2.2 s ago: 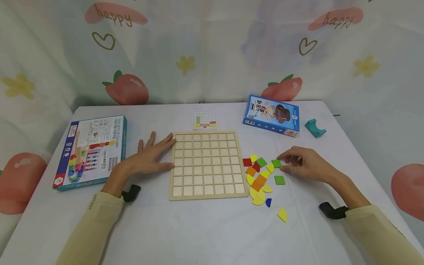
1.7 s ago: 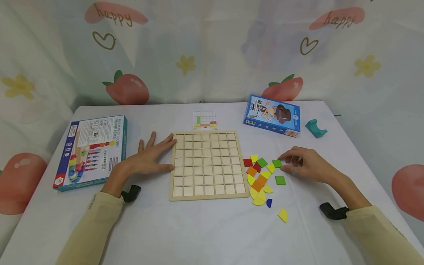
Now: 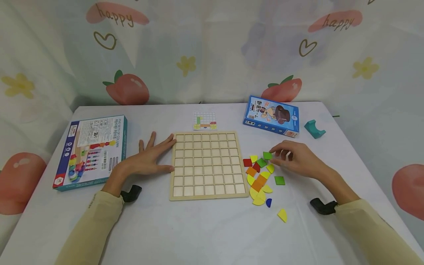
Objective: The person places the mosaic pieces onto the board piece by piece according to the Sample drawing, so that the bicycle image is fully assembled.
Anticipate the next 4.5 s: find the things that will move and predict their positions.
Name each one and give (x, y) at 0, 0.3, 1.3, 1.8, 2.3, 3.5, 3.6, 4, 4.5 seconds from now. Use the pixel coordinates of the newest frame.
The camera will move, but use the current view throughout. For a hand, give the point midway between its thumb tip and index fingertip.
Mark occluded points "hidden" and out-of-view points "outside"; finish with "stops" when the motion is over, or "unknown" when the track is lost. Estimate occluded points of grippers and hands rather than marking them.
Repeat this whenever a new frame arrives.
green square tile: (268, 156) (258, 156) (228, 152) (213, 149) (202, 149) (189, 152) stops
right hand: (277, 159) (268, 158) (240, 154) (223, 151) (213, 150) (199, 153) stops

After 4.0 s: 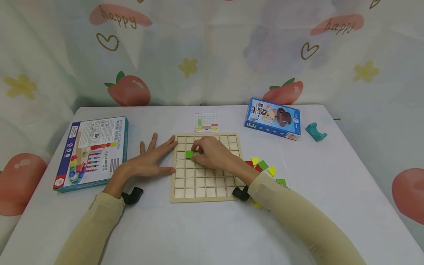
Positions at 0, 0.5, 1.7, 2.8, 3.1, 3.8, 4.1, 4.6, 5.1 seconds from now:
right hand: (199, 155) (200, 156) (247, 152) (270, 164) (270, 167) (271, 167) (272, 167) (273, 167) (269, 165)

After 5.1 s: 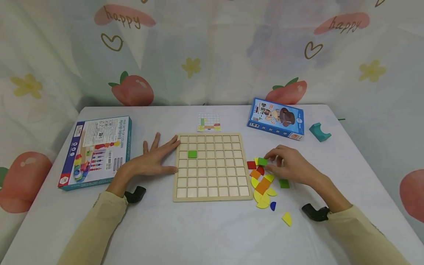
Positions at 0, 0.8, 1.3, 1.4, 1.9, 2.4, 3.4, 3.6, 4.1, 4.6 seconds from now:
green square tile: (263, 161) (244, 160) (234, 161) (232, 160) (221, 160) (207, 162) (194, 162) stops
right hand: (272, 165) (254, 163) (244, 162) (242, 162) (230, 162) (217, 163) (203, 163) stops

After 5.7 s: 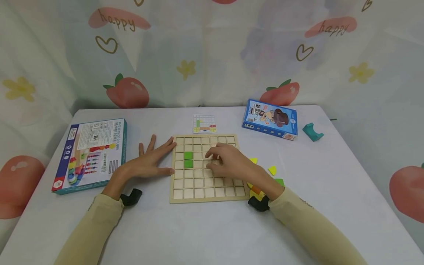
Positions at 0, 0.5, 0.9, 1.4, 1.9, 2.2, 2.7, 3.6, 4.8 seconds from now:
green square tile: (280, 182) (280, 182) (280, 182) (280, 182) (280, 182) (280, 182) (279, 182) (279, 183) (252, 176)
right hand: (214, 162) (240, 162) (261, 167) (278, 176) (288, 182) (289, 184) (289, 184) (289, 185) (262, 178)

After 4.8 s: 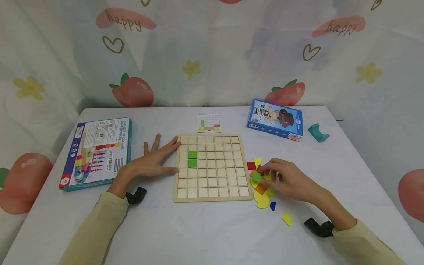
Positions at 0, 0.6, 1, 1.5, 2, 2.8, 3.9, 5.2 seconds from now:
green square tile: (256, 177) (235, 173) (219, 171) (205, 171) (196, 171) (192, 172) stops
right hand: (266, 179) (247, 175) (230, 172) (215, 172) (206, 171) (203, 173) (202, 173) (254, 160)

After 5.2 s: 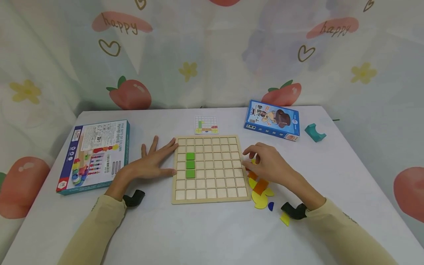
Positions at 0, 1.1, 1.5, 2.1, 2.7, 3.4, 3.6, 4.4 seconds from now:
yellow quarter-circle tile: (274, 171) (274, 171) (274, 169) (276, 169) (276, 168) (266, 163) (260, 162) (239, 158)
right hand: (251, 160) (281, 171) (280, 172) (281, 172) (281, 170) (272, 165) (266, 164) (246, 160)

